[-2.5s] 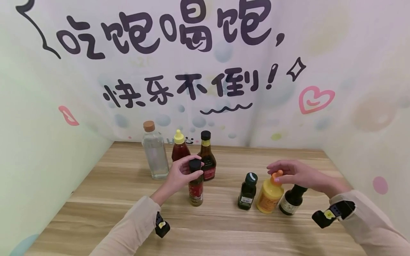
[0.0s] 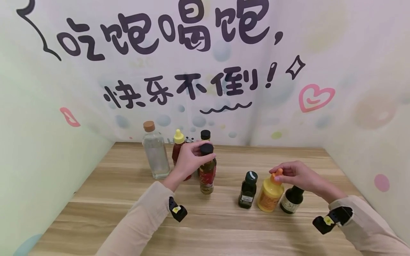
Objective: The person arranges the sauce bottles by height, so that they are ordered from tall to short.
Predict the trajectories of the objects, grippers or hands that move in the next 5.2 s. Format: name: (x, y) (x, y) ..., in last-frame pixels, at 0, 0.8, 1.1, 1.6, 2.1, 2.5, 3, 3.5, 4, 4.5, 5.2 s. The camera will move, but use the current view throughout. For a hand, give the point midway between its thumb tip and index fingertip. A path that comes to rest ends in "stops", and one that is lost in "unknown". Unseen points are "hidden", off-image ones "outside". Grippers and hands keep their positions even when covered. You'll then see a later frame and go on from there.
small oil bottle with red label: (207, 171) (223, 165) (227, 164) stops
left hand: (213, 150) (233, 146) stops

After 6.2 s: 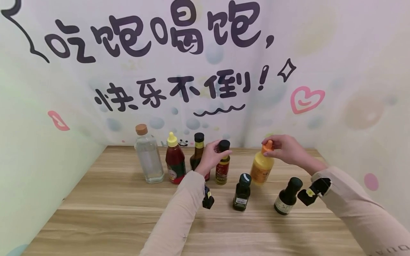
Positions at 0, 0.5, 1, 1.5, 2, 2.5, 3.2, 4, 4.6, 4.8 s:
yellow squeeze bottle with orange cap: (262, 165) (250, 161) (242, 165) (240, 166) (240, 166) (240, 166) (240, 166) (242, 163) stops
left hand: (229, 147) (229, 147) (229, 147) (229, 147) (229, 148) (228, 147) (227, 148) (217, 151) (224, 163) (230, 168)
right hand: (262, 151) (250, 147) (241, 151) (238, 153) (239, 153) (239, 153) (238, 154) (252, 151) (274, 164) (280, 169)

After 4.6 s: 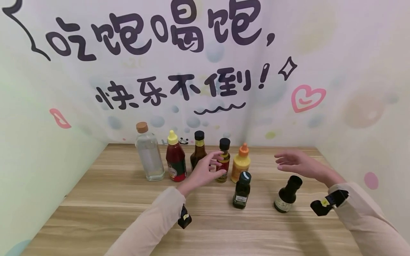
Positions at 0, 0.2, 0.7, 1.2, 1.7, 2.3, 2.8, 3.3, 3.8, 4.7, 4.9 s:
small dark green square bottle: (242, 191) (242, 191) (242, 191) (242, 191) (242, 191) (242, 191) (244, 186) (251, 185) (260, 181) (260, 172) (260, 172)
dark round bottle with cream label: (287, 195) (287, 195) (287, 195) (288, 193) (288, 193) (290, 194) (291, 194) (289, 192) (294, 191) (291, 187) (291, 187)
left hand: (224, 161) (230, 166) (245, 175) (249, 179) (248, 180) (249, 179) (250, 175) (259, 174) (268, 169) (266, 161) (266, 161)
right hand: (274, 162) (279, 167) (284, 180) (285, 184) stops

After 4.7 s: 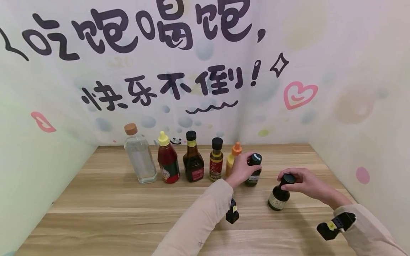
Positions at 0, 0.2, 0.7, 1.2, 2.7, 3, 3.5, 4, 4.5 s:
dark round bottle with cream label: (281, 193) (281, 193) (281, 193) (281, 193) (280, 194) (280, 194) (281, 183) (278, 174) (273, 170)
right hand: (279, 183) (279, 183) (279, 183) (279, 183) (279, 183) (280, 183) (281, 171) (277, 162) (272, 159)

